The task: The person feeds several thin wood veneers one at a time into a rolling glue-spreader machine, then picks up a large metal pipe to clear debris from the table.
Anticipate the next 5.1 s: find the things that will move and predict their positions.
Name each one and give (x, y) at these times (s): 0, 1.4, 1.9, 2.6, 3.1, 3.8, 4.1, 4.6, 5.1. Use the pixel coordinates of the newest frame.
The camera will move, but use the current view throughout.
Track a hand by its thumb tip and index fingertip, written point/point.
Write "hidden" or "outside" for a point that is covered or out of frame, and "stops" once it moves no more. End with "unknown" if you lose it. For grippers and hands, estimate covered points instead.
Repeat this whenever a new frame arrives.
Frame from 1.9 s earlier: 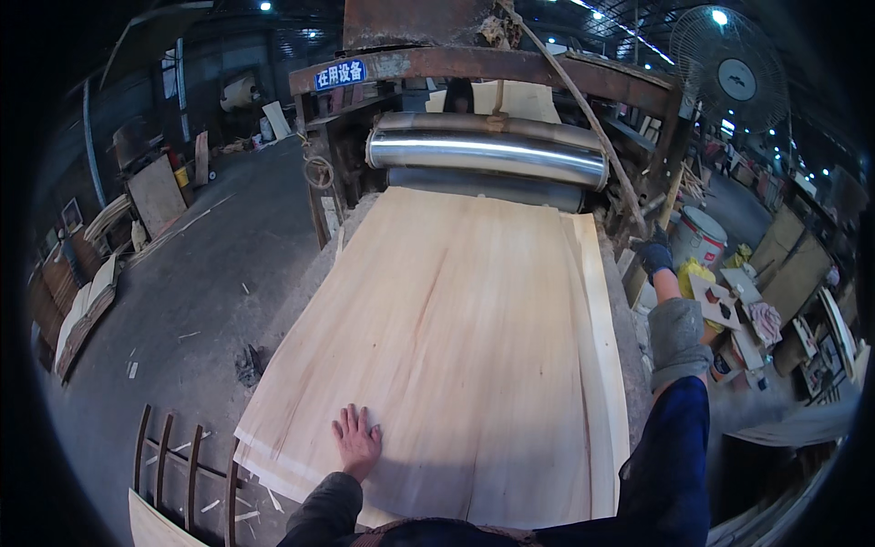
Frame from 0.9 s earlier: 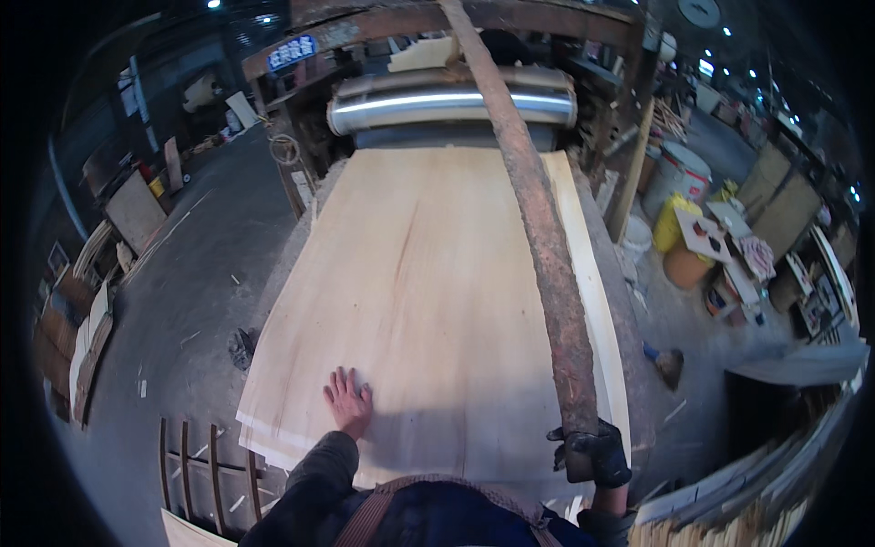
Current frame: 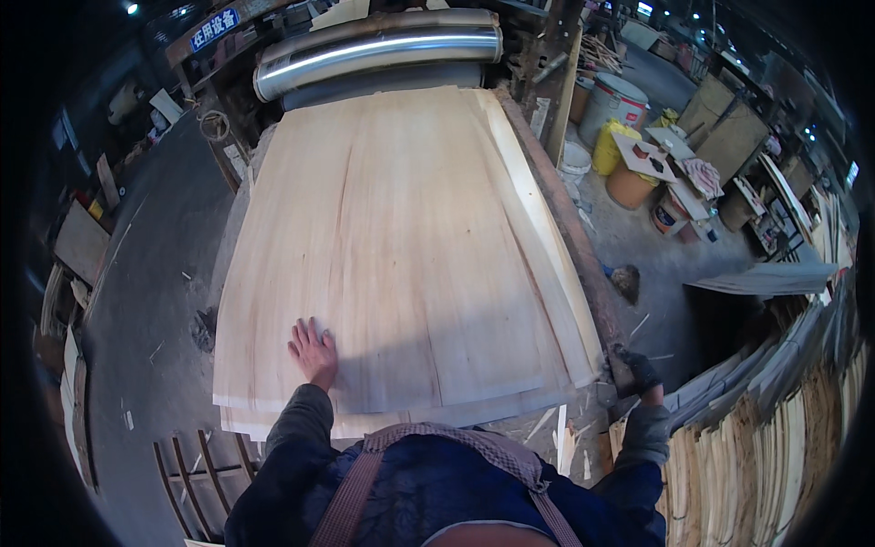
long rusty metal pipe: (569, 219) (553, 208) stops
left hand: (324, 336)/(309, 320) (253, 335)/(258, 334) unknown
right hand: (625, 361)/(619, 355) (480, 351)/(496, 333) (469, 349)/(482, 337) (279, 462)/(273, 465) outside outside outside outside (272, 538)/(273, 531)

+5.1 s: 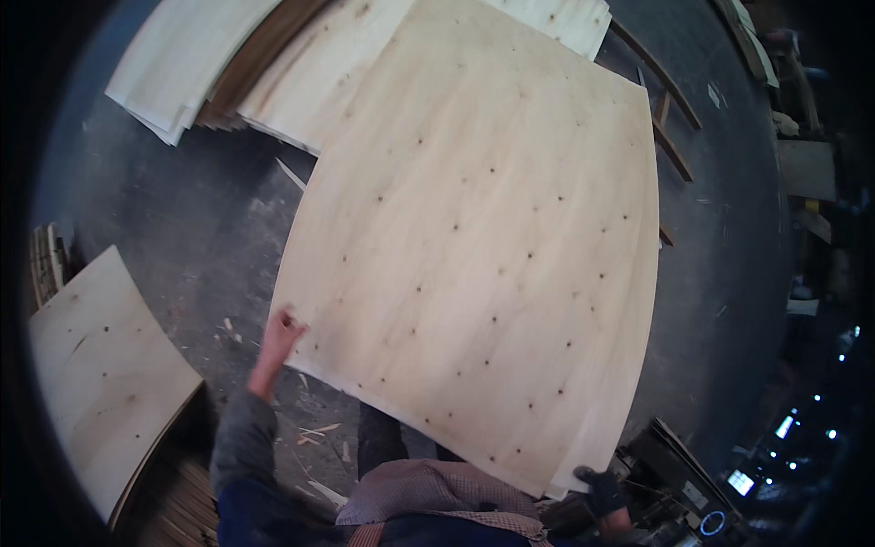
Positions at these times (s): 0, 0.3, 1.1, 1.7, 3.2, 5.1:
bundle of knotty veneer sheets: (479, 253) (428, 282) (559, 432) outside outside hidden
left hand: (305, 327)/(294, 308) (299, 280)/(296, 279) (291, 351)/(318, 337) outside (646, 536)/(647, 530) (637, 536)/(644, 531)
right hand: (579, 471)/(580, 462) (604, 464)/(604, 456) (644, 498)/(642, 486) outside outside outside

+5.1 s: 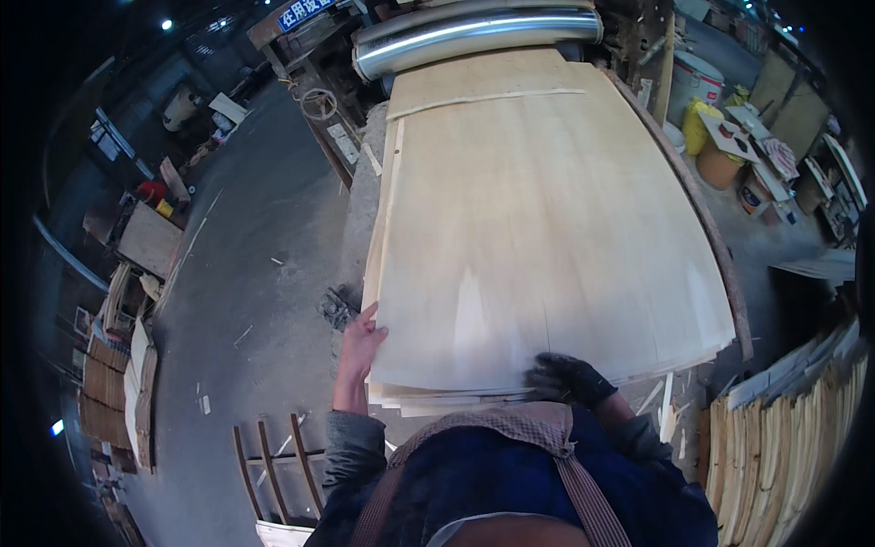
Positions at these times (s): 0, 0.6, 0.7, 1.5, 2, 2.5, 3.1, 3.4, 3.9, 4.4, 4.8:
veneer sheet with a split end: (526, 232) (519, 213) (526, 186) (444, 83) (444, 83) hidden hidden hidden hidden hidden hidden
plain pale veneer sheet: hidden hidden (489, 363) (489, 363) (498, 223) (524, 143) (462, 91) (462, 91) hidden hidden hidden
mottled tan veneer sheet: hidden hidden hidden hidden hidden (508, 326) (519, 251) (502, 230) (500, 207) (508, 135) (491, 102)
whitish veneer sheet with brown knots: hidden hidden hidden hidden hidden hidden hidden hidden hidden (505, 314) (517, 248)
left hand: (384, 331)/(378, 306) (371, 340)/(364, 317) (382, 330)/(368, 311) (395, 346)/(376, 322) (362, 326)/(350, 293) (406, 355)/(379, 334) (387, 342)/(384, 322) (392, 334)/(381, 301) (366, 333)/(358, 312) (413, 355)/(391, 334) (394, 346)/(395, 325)
right hand: (555, 360)/(539, 362) (577, 354)/(568, 359) (567, 312)/(559, 314) (520, 339)/(507, 332) (586, 361)/(571, 376) (550, 248)/(543, 251) (527, 358)/(514, 353) (565, 379)/(551, 385) (577, 347)/(569, 352) (541, 236)/(531, 232) (530, 350)/(518, 346)

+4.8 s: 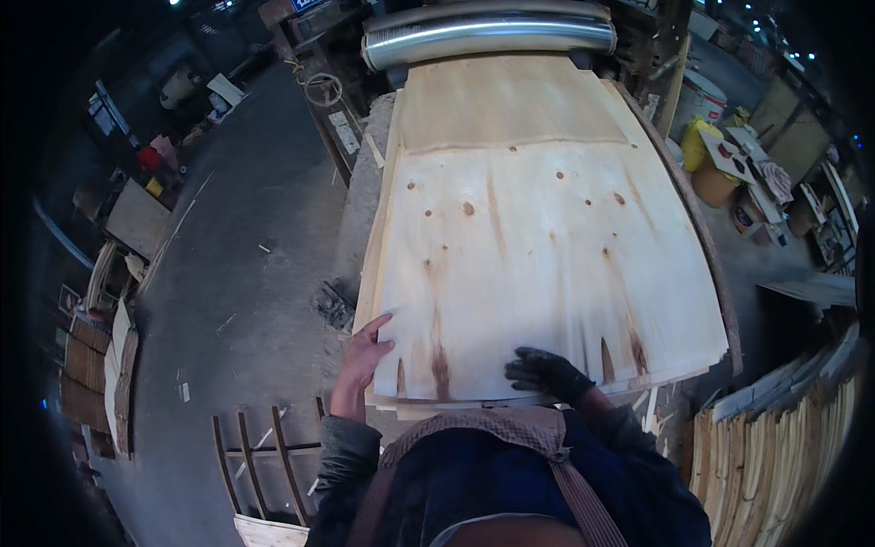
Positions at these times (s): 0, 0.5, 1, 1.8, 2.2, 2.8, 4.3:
whitish veneer sheet with brown knots: (526, 253) (510, 226) (537, 152) (481, 68) (481, 68) hidden hidden
knotty veneer sheet with two dark streaks: hidden hidden (525, 331) (526, 238) (524, 206) (520, 141) hidden
pale straight-grained veneer sheet: hidden hidden hidden hidden hidden (508, 295) (514, 160)
left hand: (391, 347)/(392, 325) (361, 327)/(364, 304) (388, 363)/(360, 340) (368, 346)/(363, 309) (352, 333)/(341, 308) (386, 360)/(361, 341) (402, 373)/(376, 350)
right hand: (530, 355)/(517, 351) (588, 365)/(576, 371) (552, 246)/(548, 248) (556, 387)/(543, 393) (583, 356)/(572, 369) (544, 252)/(535, 247) (543, 252)/(536, 252)

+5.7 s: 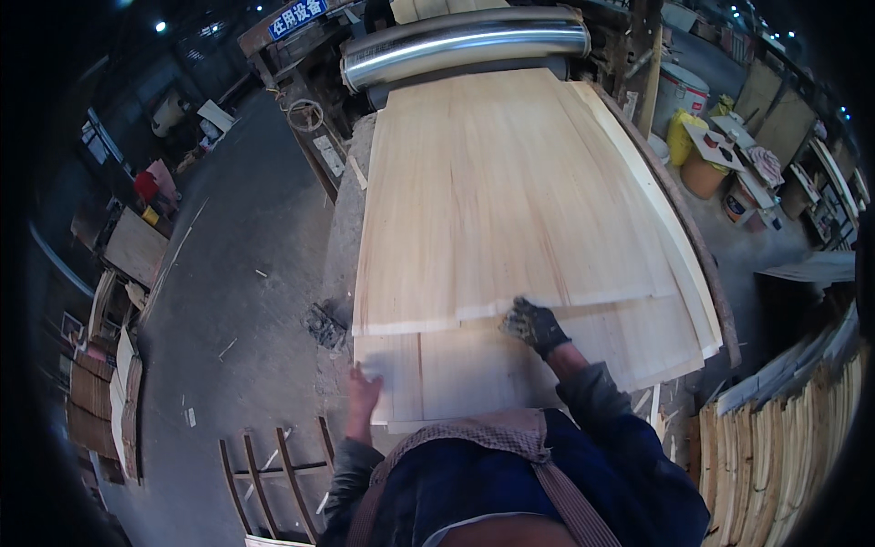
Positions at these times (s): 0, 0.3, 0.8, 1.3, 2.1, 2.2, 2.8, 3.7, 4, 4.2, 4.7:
pale straight-grained veneer sheet: (499, 198) (496, 155) (429, 113) (429, 113) hidden hidden hidden hidden hidden hidden hidden
veneer sheet with thin reddish streaks: (479, 369) (479, 369) (498, 273) (481, 247) (482, 143) (482, 143) (482, 143) hidden hidden hidden hidden
veneer sheet with two red-brown lines: hidden hidden hidden hidden (506, 292) (506, 292) (470, 259) (483, 132) stops
tan veneer sheet with small dark knots: hidden hidden hidden hidden hidden hidden hidden (509, 326) (511, 273) (510, 257) (514, 228)
left hand: (381, 375)/(360, 358) (398, 386)/(375, 370) (357, 379)/(350, 370) (320, 350)/(324, 336) (408, 383)/(385, 366) (402, 380)/(384, 363) (378, 352)/(382, 339) (395, 386)/(373, 370) (378, 380)/(370, 364) (369, 369)/(366, 352) (357, 361)/(352, 343)
right hand: (525, 303)/(518, 302) (517, 261)/(509, 258) (516, 381)/(505, 377) (548, 394)/(538, 399) (519, 280)/(510, 274) (519, 309)/(508, 302) (565, 398)/(554, 405) (516, 277)/(509, 272) (511, 365)/(500, 360) (533, 392)/(520, 394) (563, 374)/(553, 376)

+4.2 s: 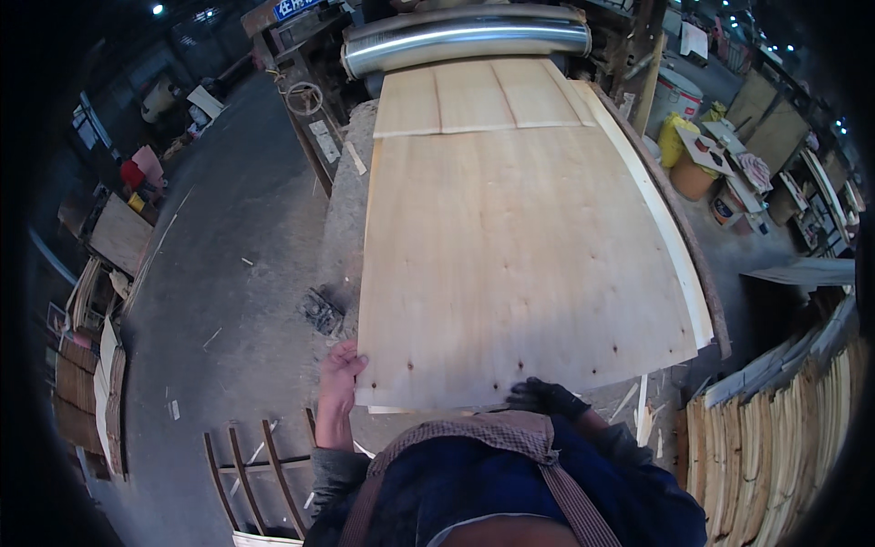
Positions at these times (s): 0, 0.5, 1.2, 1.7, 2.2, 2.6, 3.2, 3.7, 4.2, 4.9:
tan veneer sheet with small dark knots: (506, 246) (512, 218) (494, 135) (494, 135) (494, 135) hidden hidden hidden hidden hidden
white veneer sheet with two tan stripes: hidden hidden (527, 296) (526, 235) (534, 209) (519, 187) (504, 98) (504, 98) hidden hidden
cream veneer sheet with one tan stripe: hidden hidden hidden hidden hidden (485, 384) (485, 384) (520, 251) (509, 228) (503, 231)
left hand: (366, 360)/(363, 342) (352, 352)/(346, 334) (392, 381)/(373, 364) (369, 353)/(365, 339) (347, 372)/(342, 356) (356, 367)/(350, 354) (377, 379)/(360, 364) (365, 356)/(368, 350) (403, 375)/(387, 364) (379, 366)/(380, 357)
right hand: (529, 380)/(515, 383) (559, 361)/(549, 364) (518, 273)/(510, 268) (547, 370)/(535, 378) (566, 370)/(559, 378) (548, 333)/(543, 339) (513, 280)/(504, 277) (539, 386)/(529, 388) (565, 390)/(555, 390) (564, 385)/(552, 389)

